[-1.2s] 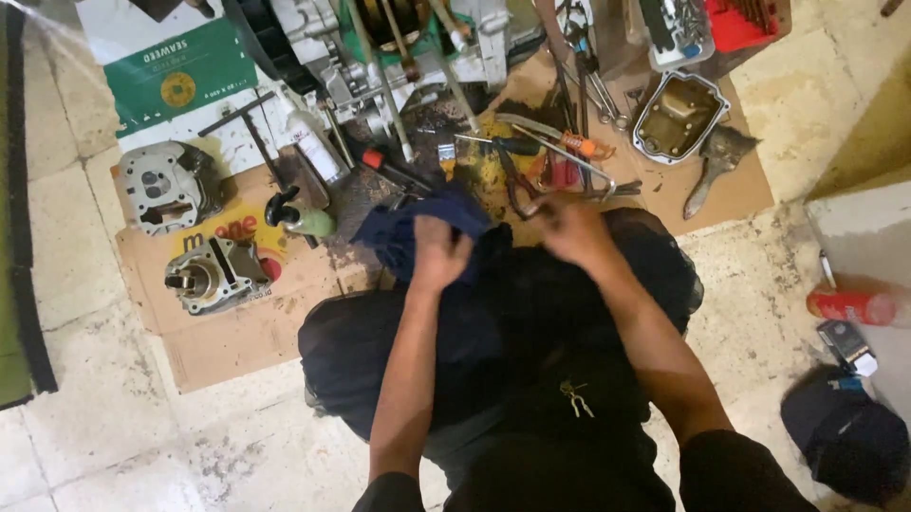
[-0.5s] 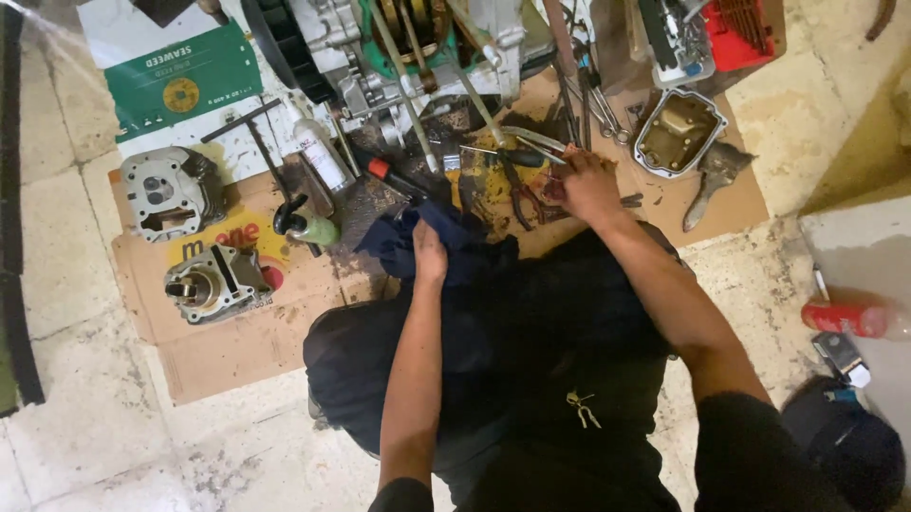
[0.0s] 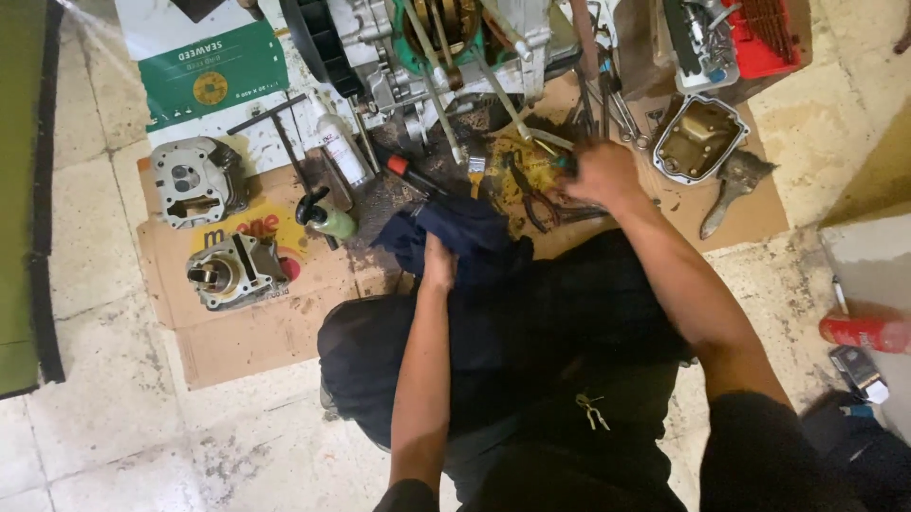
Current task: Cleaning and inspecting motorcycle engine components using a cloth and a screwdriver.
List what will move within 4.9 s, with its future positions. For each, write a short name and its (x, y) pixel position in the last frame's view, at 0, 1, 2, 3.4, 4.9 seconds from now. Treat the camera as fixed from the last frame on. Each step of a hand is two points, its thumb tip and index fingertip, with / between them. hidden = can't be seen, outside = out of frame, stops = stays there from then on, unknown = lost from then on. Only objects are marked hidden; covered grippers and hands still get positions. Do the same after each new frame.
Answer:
dark blue cloth: (455, 236) (448, 226) (452, 232) (415, 188) (422, 196)
green-handled screwdriver: (552, 156) (533, 281) (547, 328) (418, 172) (449, 152)
left hand: (461, 219)/(462, 199) (478, 215)/(468, 208) (425, 204)/(430, 194) (431, 154)/(402, 122) (391, 130)/(391, 115)
right hand: (561, 192)/(577, 165) (571, 326)/(565, 304) (591, 351)/(586, 358) (452, 209)/(430, 187) (482, 189)/(464, 149)

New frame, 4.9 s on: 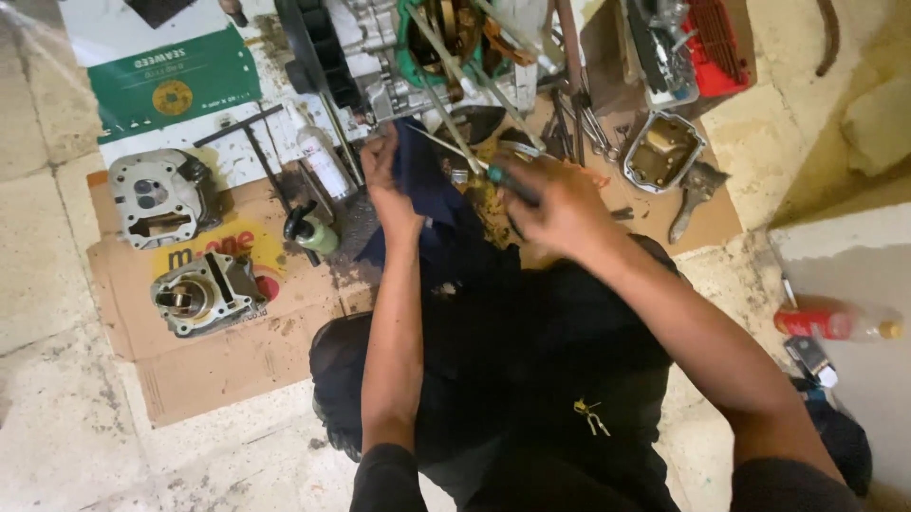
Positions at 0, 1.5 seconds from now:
dark blue cloth: (430, 206) (416, 182)
green-handled screwdriver: (474, 162) (442, 181)
right hand: (500, 198)/(483, 159) (449, 269)/(451, 259)

